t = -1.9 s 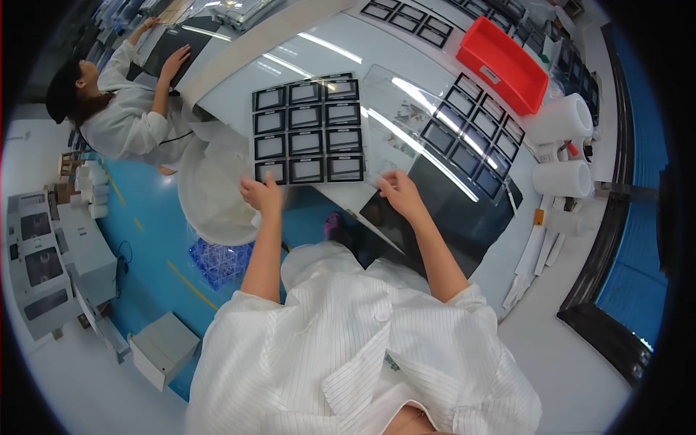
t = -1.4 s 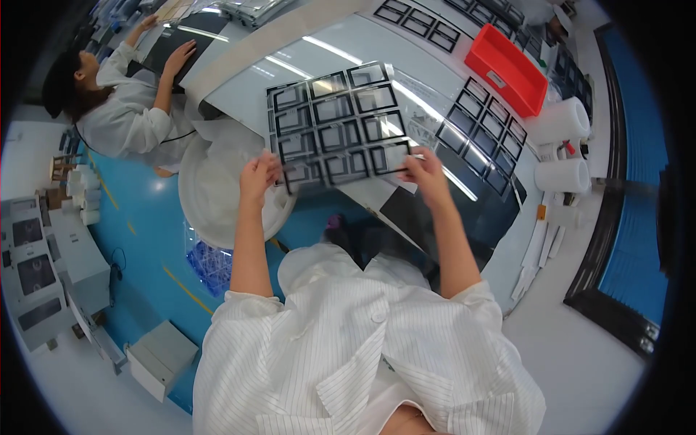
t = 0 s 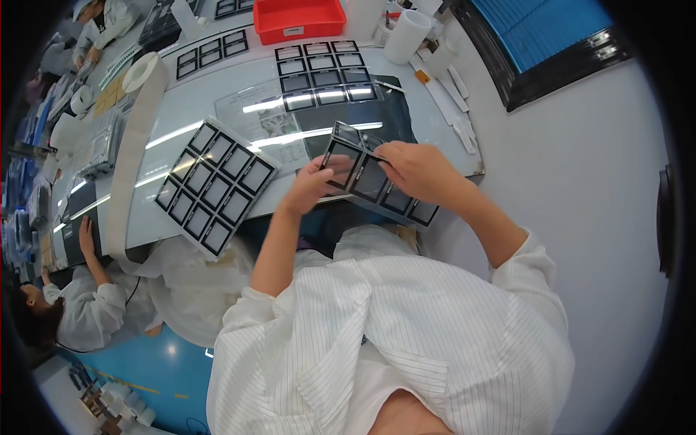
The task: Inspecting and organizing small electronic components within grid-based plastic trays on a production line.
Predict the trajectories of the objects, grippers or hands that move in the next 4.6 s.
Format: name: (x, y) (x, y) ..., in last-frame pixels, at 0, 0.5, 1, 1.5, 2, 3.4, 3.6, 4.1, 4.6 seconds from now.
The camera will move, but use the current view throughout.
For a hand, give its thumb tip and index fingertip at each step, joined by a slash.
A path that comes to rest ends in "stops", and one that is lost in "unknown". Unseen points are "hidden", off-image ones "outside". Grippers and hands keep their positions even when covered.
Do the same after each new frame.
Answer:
clear sheet with black frame grid: (375, 177) (385, 180) (383, 184) (382, 195) (375, 192) (318, 164) (322, 176) (347, 116) (320, 86)
clear plastic trim strip: hidden (369, 189) (389, 160) (393, 175) (409, 130) hidden hidden hidden hidden
left hand: (332, 172)/(347, 159) (356, 196)/(363, 183) (361, 173)/(363, 178) (367, 182)/(372, 167) (346, 185)/(351, 174) (327, 148)/(333, 149) (338, 175)/(346, 168) (298, 133)/(301, 138) (277, 79)/(271, 91)
right hand: (387, 167)/(382, 157) (401, 207)/(382, 177) (415, 194)/(388, 165) (431, 209)/(395, 177) (473, 150)/(429, 132) (417, 203)/(427, 187) (397, 183)/(388, 153) (392, 74)/(389, 79) (357, 52)/(359, 55)

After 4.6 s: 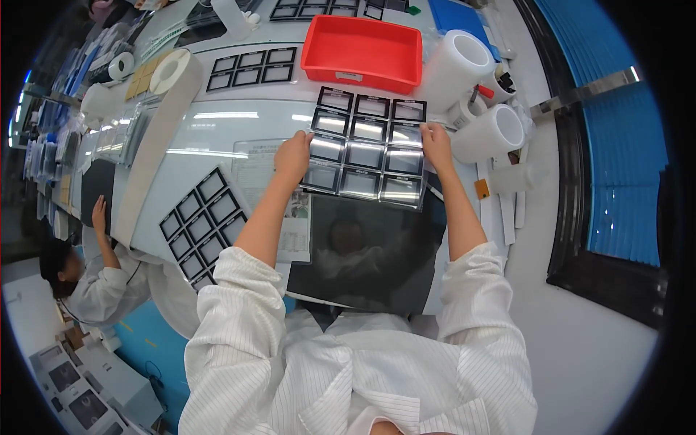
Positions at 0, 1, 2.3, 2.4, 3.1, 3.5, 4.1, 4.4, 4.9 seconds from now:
clear sheet with black frame grid: (207, 227) (207, 227) (221, 224) (222, 224) (217, 225) (215, 228) (331, 268) (362, 299) (377, 308)
left hand: (312, 134)/(302, 144) (318, 142)/(310, 149) (201, 275)/(194, 272) (201, 275)/(194, 272) (204, 292)/(207, 292) (203, 288)/(207, 289) (274, 300)/(278, 300) (334, 316)/(336, 318) (347, 315)/(350, 316)
right hand: (422, 124)/(424, 126) (423, 129)/(428, 133) (281, 215)/(293, 206) (283, 213)/(294, 206) (276, 206)/(284, 208) (256, 204)/(265, 205) (412, 237)/(411, 227) (348, 313)/(367, 281) (383, 316)/(388, 296)

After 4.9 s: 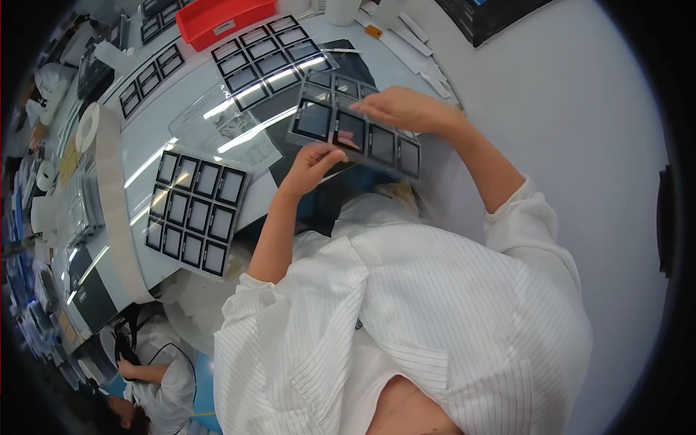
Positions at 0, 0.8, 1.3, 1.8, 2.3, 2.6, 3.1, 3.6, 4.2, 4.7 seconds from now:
clear sheet with black frame grid: (357, 125) (358, 140) (361, 150) (354, 145) (361, 160) (353, 179) (278, 172) (326, 165) (330, 97) (272, 55)
clear plastic trim strip: hidden hidden (355, 151) (393, 144) (402, 111) (416, 121) hidden hidden hidden hidden
left hand: (342, 159)/(346, 162) (334, 162)/(334, 154) (333, 182)/(335, 172) (333, 154)/(334, 146) (331, 175)/(329, 155) (308, 178)/(315, 173) (194, 157)/(204, 156) (264, 145)/(272, 146) (258, 174)/(282, 163) (227, 97)/(227, 106)
right hand: (364, 117)/(358, 112) (373, 185)/(348, 147) (391, 168)/(356, 147) (389, 171)/(352, 152) (432, 115)/(383, 109) (525, 90)/(452, 99) (517, 200)/(492, 191) (389, 231)/(409, 215) (374, 68)/(368, 65) (310, 29)/(313, 32)

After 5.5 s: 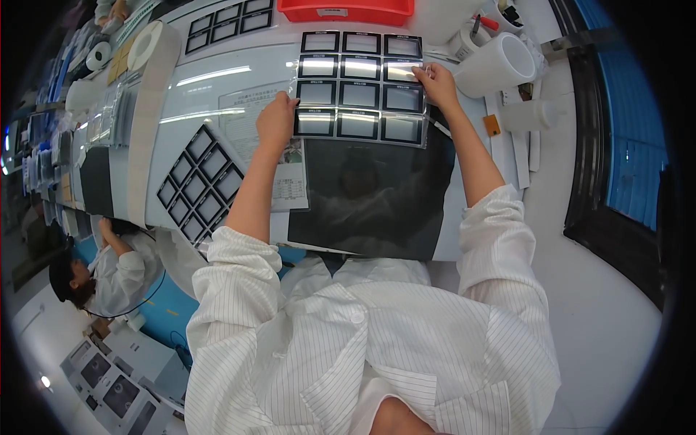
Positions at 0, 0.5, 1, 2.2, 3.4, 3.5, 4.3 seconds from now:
clear sheet with black frame grid: (360, 87) (363, 87) (357, 86) (357, 86) (361, 86) (360, 86) (347, 252)
slim metal craft knife: (442, 128) (442, 128) (441, 129) hidden (432, 84) (432, 85) (427, 263)
left hand: (297, 100)/(286, 106) (298, 100)/(286, 106) (297, 114)/(292, 108) (310, 105)/(290, 91) (301, 85)/(282, 97) (300, 83)/(283, 96) (300, 250)/(300, 259)
right hand: (413, 70)/(418, 72) (424, 84)/(431, 78) (452, 132)/(455, 126) (432, 103)/(442, 106) (414, 87)/(419, 94) (414, 86)/(418, 93) (423, 250)/(423, 254)

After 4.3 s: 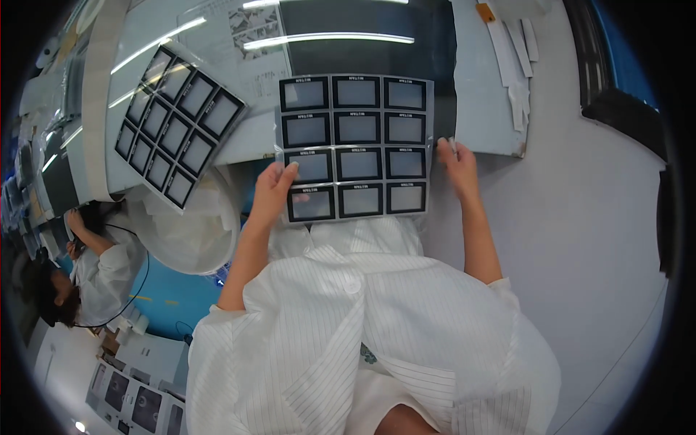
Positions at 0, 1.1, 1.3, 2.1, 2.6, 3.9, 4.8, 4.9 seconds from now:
clear sheet with black frame grid: (356, 147) (317, 174) (316, 174) (318, 171) (324, 168) (350, 152) (342, 99) (293, 29)
slim metal craft knife: (454, 148) (290, 161) (287, 160) (328, 157) (372, 157) (484, 82) (484, 82) hidden
left hand: (294, 165)/(296, 177) (289, 171)/(296, 172) (290, 170)/(297, 171) (289, 171)/(298, 172) (289, 172)/(296, 173) (290, 127)/(287, 134) (294, 125)/(277, 122) (311, 126)/(317, 128)
right hand: (439, 143)/(439, 150) (297, 162)/(291, 156) (294, 161)/(289, 157) (339, 161)/(333, 155) (379, 160)/(376, 156) (427, 154)/(432, 146) (394, 91)/(393, 58) (371, 46)/(362, 6)

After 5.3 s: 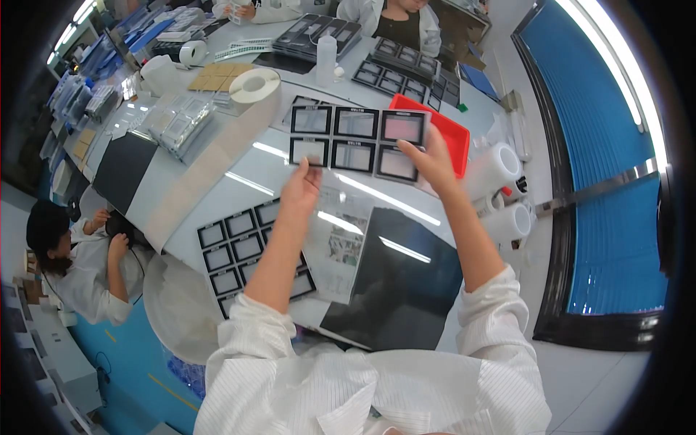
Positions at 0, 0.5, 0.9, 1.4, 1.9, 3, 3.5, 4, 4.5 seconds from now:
clear sheet with black frame grid: (357, 140) (315, 103) (333, 87) (323, 115) (323, 123) stops
clear sheet with black frame grid: (241, 256) (241, 256) (241, 256) (241, 256) (241, 256) (377, 291) (407, 300) (402, 311) (389, 319)
left hand: (303, 159)/(307, 161) (281, 115)/(281, 122) (285, 111)/(292, 113) (300, 118)/(296, 120) (289, 273)/(281, 258) (323, 326)/(326, 329) (388, 329)/(391, 330) (376, 330)/(376, 332) (363, 311)/(367, 308)
right hand: (399, 144)/(407, 125) (348, 97)/(358, 96) (341, 76)/(350, 70) (359, 122)/(377, 113) (337, 267)/(335, 255) (426, 274)/(427, 261) (383, 346)/(397, 311) (412, 324)/(414, 313) (396, 334)/(401, 315)

